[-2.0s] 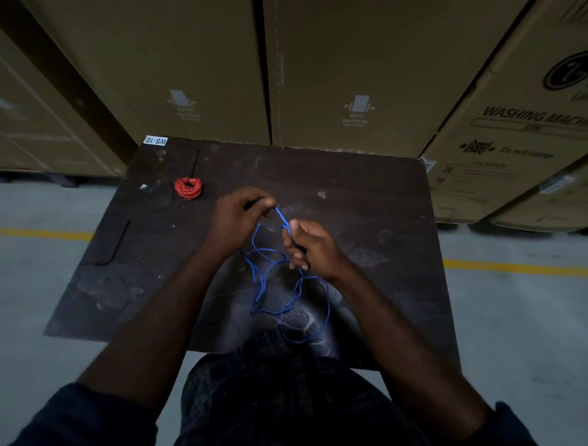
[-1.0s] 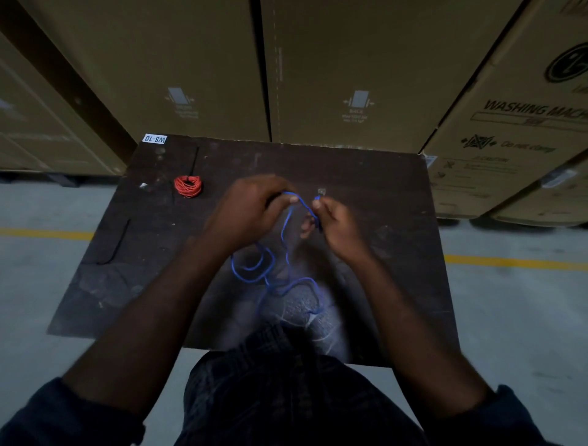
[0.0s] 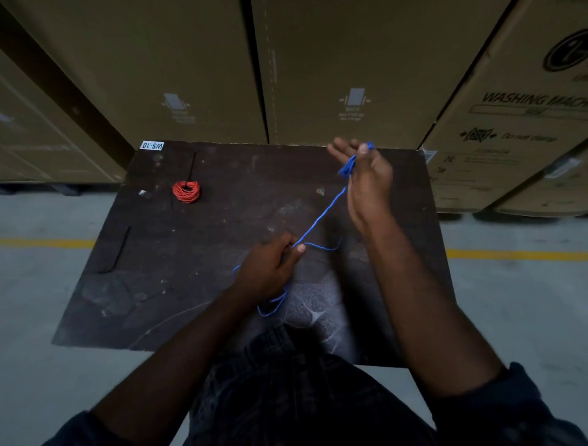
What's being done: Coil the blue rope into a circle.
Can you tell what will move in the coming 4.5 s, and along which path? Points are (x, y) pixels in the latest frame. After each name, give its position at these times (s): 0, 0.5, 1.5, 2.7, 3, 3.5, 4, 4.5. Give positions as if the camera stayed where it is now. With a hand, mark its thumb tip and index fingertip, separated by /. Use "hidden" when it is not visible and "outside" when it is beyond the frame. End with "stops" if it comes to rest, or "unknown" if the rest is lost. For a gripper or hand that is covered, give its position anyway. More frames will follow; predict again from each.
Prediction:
blue rope: (317, 221) (275, 235) (301, 189) (290, 223) (292, 207) (312, 205) (301, 220) (292, 226)
left hand: (300, 244)/(296, 251) (273, 188)/(267, 188) (277, 196)/(286, 206) (261, 188)/(261, 198) (275, 209)/(278, 217) (304, 232)/(306, 245) (281, 222)/(287, 235) (258, 200)/(263, 204)
right hand: (362, 145)/(349, 147) (296, 207)/(295, 226) (325, 152)/(317, 170) (289, 198)/(291, 219) (302, 177)/(300, 197) (321, 170)/(308, 176) (308, 205)/(304, 214) (288, 205)/(285, 227)

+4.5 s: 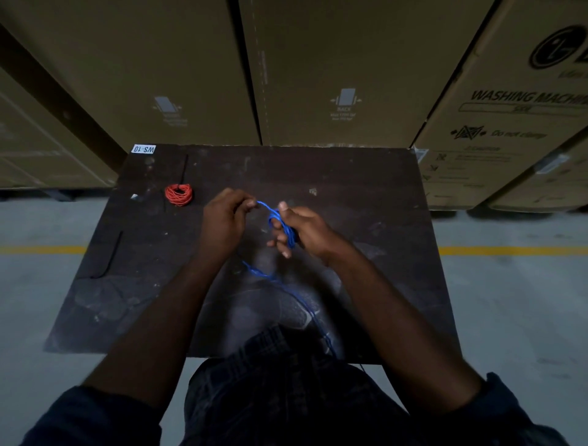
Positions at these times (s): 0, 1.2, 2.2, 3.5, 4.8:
blue rope: (282, 226) (290, 213) (285, 178) (274, 212) (309, 195)
left hand: (248, 201)/(253, 205) (272, 218)/(268, 225) (278, 201)/(287, 201) (255, 182)/(254, 184) (280, 223)/(280, 233)
right hand: (278, 206)/(275, 228) (289, 206)/(293, 221) (297, 149)/(292, 167) (275, 194)/(269, 216) (314, 169)/(305, 180)

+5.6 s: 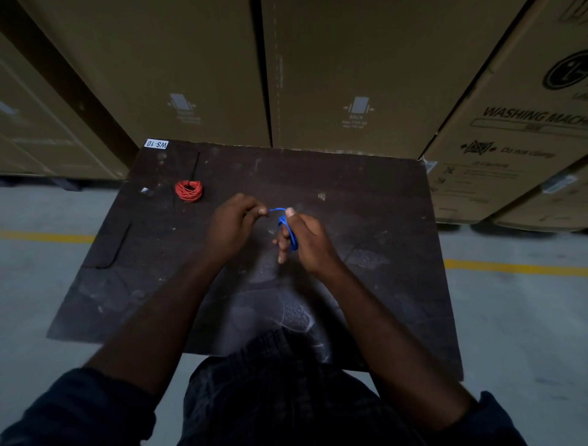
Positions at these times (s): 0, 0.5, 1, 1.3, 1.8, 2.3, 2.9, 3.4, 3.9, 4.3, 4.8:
blue rope: (288, 230) (310, 212) (308, 216) (296, 221) (296, 234) (306, 217) (304, 228) (292, 241) (293, 251) stops
left hand: (260, 208)/(262, 215) (287, 241)/(290, 237) (295, 243)/(289, 249) (272, 209)/(271, 216) (262, 217)/(260, 228) (277, 247)/(283, 240) (299, 242)/(294, 243) (293, 242)/(284, 192) (293, 246)/(295, 231) (296, 241)/(298, 229) (287, 235)/(290, 230)
right hand: (287, 211)/(283, 236) (324, 186)/(307, 201) (309, 199)/(300, 208) (296, 216)/(293, 232) (291, 215)/(293, 239) (312, 194)/(308, 217) (308, 201)/(298, 218) (286, 224)/(272, 233) (291, 235)/(270, 239) (295, 234)/(280, 239) (298, 233)/(301, 232)

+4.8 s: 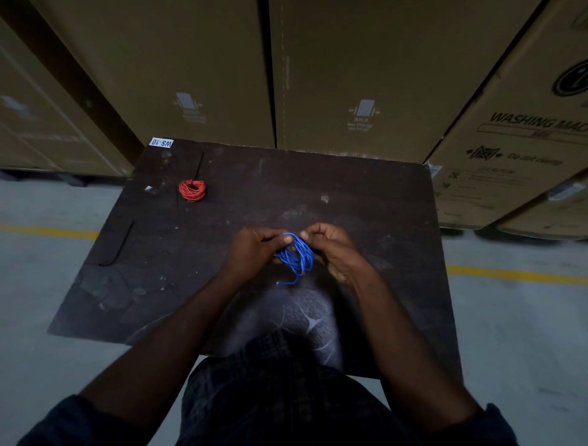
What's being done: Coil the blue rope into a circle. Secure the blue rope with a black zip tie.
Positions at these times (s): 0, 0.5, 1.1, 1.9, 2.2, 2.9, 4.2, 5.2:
blue rope: (297, 255) (283, 248) (280, 241) (283, 231) (272, 233) (199, 224) (164, 241) (200, 227)
black zip tie: (122, 246) (122, 246) (122, 246) hidden hidden hidden (104, 237) (98, 227)
left hand: (289, 238)/(293, 233) (276, 230)/(279, 228) (270, 221)/(276, 230) (270, 216)/(277, 216) (259, 219)/(260, 213) (184, 208)/(196, 213) (115, 259)/(106, 250) (123, 235)/(121, 232)
right hand: (300, 236)/(304, 235) (289, 240)/(288, 227) (284, 264)/(279, 224) (292, 227)/(290, 214) (279, 231)/(274, 221) (206, 219)/(212, 202) (174, 238)/(170, 232) (208, 230)/(206, 220)

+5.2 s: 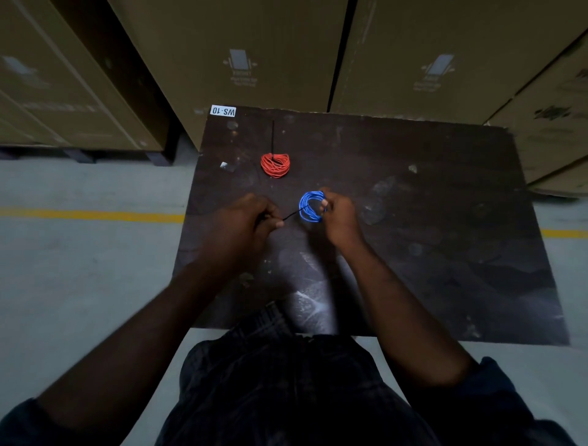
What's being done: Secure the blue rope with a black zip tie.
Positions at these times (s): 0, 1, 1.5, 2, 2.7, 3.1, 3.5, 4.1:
blue rope: (311, 206) (300, 221) (296, 225) (283, 226) (315, 202) (334, 213) (379, 199) (433, 196)
black zip tie: (287, 217) (308, 196) (305, 199) (294, 196) (332, 183) (343, 179) (378, 164) (418, 167)
left hand: (277, 222)/(275, 218) (305, 205)/(308, 177) (303, 208)/(299, 165) (292, 206)/(287, 189) (302, 194)/(315, 212) (336, 167)/(345, 163) (372, 146)/(376, 132) (412, 146)/(424, 139)
right hand: (324, 209)/(315, 198) (310, 208)/(302, 200) (309, 213)/(299, 213) (298, 212)/(286, 210) (331, 190)/(319, 177) (344, 190)/(337, 200) (388, 163)/(389, 177) (444, 153)/(440, 174)

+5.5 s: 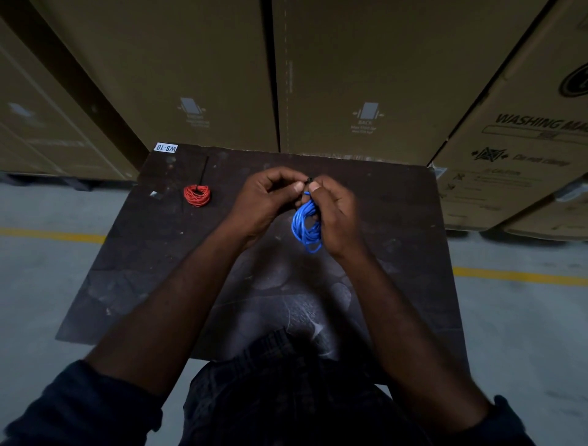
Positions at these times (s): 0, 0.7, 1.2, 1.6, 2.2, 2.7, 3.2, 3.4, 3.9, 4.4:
blue rope: (307, 223) (316, 229) (329, 229) (329, 230) (335, 230) (336, 230) (339, 228) (339, 230) (324, 237) (303, 242)
black zip tie: (299, 200) (303, 206) (307, 212) (304, 215) (314, 193) (316, 192) (317, 191) (316, 195) (301, 219) (290, 210)
left hand: (303, 188)/(307, 182) (306, 194)/(310, 186) (307, 193)/(314, 187) (304, 192)/(310, 191) (307, 192)/(312, 190) (304, 192)/(307, 192) (305, 192)/(309, 190) (305, 194)/(310, 190) (300, 207)/(310, 194) (281, 191)/(289, 188)
right hand: (312, 182)/(305, 199) (317, 189)/(315, 205) (321, 193)/(318, 205) (319, 196)/(315, 209) (324, 192)/(322, 210) (321, 191)/(318, 209) (322, 193)/(322, 209) (321, 196)/(321, 212) (307, 208)/(306, 219) (293, 206)/(295, 220)

